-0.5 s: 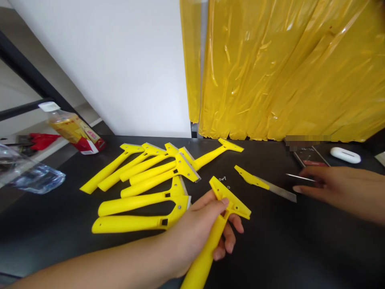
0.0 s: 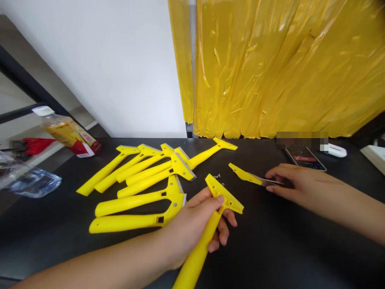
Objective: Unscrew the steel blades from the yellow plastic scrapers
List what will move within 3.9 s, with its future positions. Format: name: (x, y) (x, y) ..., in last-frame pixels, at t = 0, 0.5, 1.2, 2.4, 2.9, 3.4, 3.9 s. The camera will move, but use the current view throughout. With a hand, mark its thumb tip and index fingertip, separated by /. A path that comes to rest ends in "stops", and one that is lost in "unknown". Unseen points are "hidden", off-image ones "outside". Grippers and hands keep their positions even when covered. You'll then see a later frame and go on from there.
yellow plastic scraper: (209, 230) (212, 234) (213, 240) (211, 246) (210, 244) (210, 240) (213, 239)
small screwdriver: (277, 182) (268, 188) (248, 199) (251, 172) (249, 175) (253, 189) (245, 196)
steel scraper blade: (269, 182) (260, 189) (240, 205) (241, 215) (239, 213) (239, 215) (234, 212)
yellow plastic clamp plate: (245, 175) (245, 175) (245, 175) (242, 179) (250, 185) (234, 203) (239, 210)
left hand: (226, 195)/(228, 204) (230, 197)/(231, 210) (237, 206)/(235, 230) (242, 209)/(233, 230) (238, 207)/(231, 228) (234, 202)/(228, 224) (231, 198)/(231, 220)

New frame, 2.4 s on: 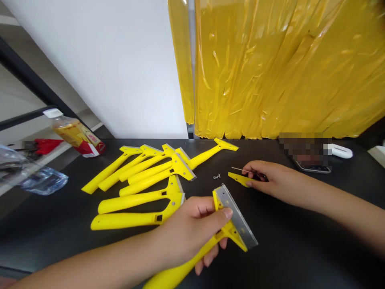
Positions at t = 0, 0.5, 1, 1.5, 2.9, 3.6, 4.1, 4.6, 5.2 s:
yellow plastic scraper: (208, 245) (207, 243) (207, 239) (210, 238) (234, 204) (205, 224) (193, 209) (193, 210) (204, 225)
small screwdriver: (251, 173) (249, 175) (251, 189) (244, 196) (271, 191) (262, 184) (239, 198) (238, 197) (258, 182)
steel scraper blade: (239, 215) (237, 213) (237, 216) (232, 212) (243, 192) (232, 178) (210, 165) (209, 165) (227, 182)
yellow plastic clamp plate: (242, 180) (250, 186) (231, 203) (236, 210) (242, 200) hidden hidden hidden hidden
left hand: (239, 209)/(231, 230) (236, 207)/(229, 228) (232, 202)/(226, 224) (228, 198)/(229, 220) (221, 203)/(228, 196) (234, 187)/(234, 209) (210, 173)/(215, 194) (209, 173)/(214, 196) (225, 192)/(228, 221)
right hand: (245, 181)/(243, 179) (248, 188)/(253, 185) (235, 203)/(242, 209) (228, 205)/(242, 214) (253, 201)/(260, 220) (246, 189)/(252, 204) (233, 192)/(222, 190) (237, 194)/(231, 195) (238, 198)/(243, 203)

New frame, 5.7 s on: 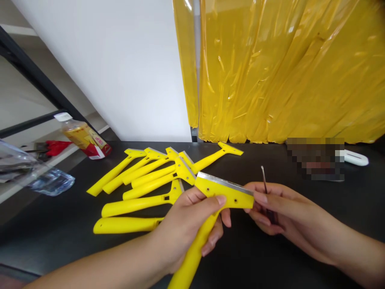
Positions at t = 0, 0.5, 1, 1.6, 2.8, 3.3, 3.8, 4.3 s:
yellow plastic scraper: (203, 231) (205, 233) (195, 224) (205, 238) (205, 233) (205, 232) (194, 222) (194, 222)
small screwdriver: (266, 195) (266, 196) (255, 166) (255, 187) (250, 189) (249, 188) (256, 168) (252, 165)
steel scraper blade: (226, 183) (227, 184) (214, 173) (225, 185) (224, 184) (223, 184) (209, 169) (209, 170)
left hand: (225, 194)/(229, 219) (227, 196)/(227, 221) (218, 186)/(216, 208) (232, 199)/(222, 215) (229, 197)/(223, 218) (229, 196)/(222, 218) (214, 181)/(210, 201) (215, 182)/(212, 201)
right hand: (251, 195)/(245, 209) (249, 196)/(245, 210) (249, 168)/(251, 180) (244, 202)/(245, 213) (241, 204)/(253, 213) (240, 202)/(249, 210) (248, 170)/(251, 164) (254, 160)/(251, 164)

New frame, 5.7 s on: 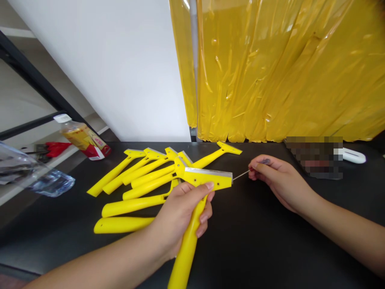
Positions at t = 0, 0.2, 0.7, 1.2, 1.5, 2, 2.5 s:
yellow plastic scraper: (193, 223) (193, 223) (194, 222) (199, 227) stops
small screwdriver: (251, 169) (254, 169) (265, 171) (266, 180) (265, 180) (267, 184) (269, 182)
steel scraper blade: (209, 172) (209, 171) (207, 173) (218, 182) stops
small metal screw: hidden hidden (234, 188) (226, 196) stops
left hand: (214, 182)/(211, 201) (214, 181)/(211, 200) (213, 182)/(210, 200) (222, 193)/(217, 210) stops
right hand: (251, 163)/(252, 167) (253, 162)/(255, 165) (266, 162)/(267, 164) (270, 172)/(264, 172) (271, 174)/(266, 172) (271, 178)/(265, 176) (273, 179)/(267, 176)

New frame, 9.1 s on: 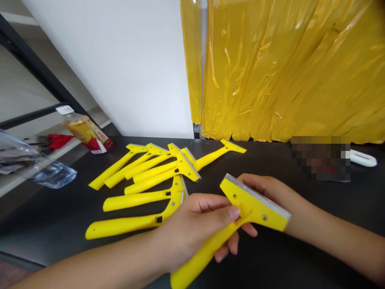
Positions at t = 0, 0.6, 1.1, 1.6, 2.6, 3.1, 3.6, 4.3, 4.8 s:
yellow plastic scraper: (221, 236) (222, 234) (220, 231) (205, 207) (202, 202) stops
small screwdriver: hidden hidden hidden (268, 161) (244, 184) (243, 182) (247, 180) (251, 181) (252, 181)
steel scraper blade: (258, 195) (260, 201) (258, 199) (234, 166) (223, 159) (223, 159) (218, 156) (219, 157) (220, 159)
small metal screw: (265, 218) (264, 222) (262, 219) (240, 183) (231, 172) (232, 173) (227, 169) (228, 170) (228, 171)
left hand: (243, 206)/(253, 224) (247, 208)/(253, 224) (238, 198)/(236, 197) (215, 170)/(217, 183) (209, 165)/(210, 178) (210, 166)/(211, 177) (208, 164)/(205, 170) (209, 166)/(207, 169) (211, 167)/(209, 172)

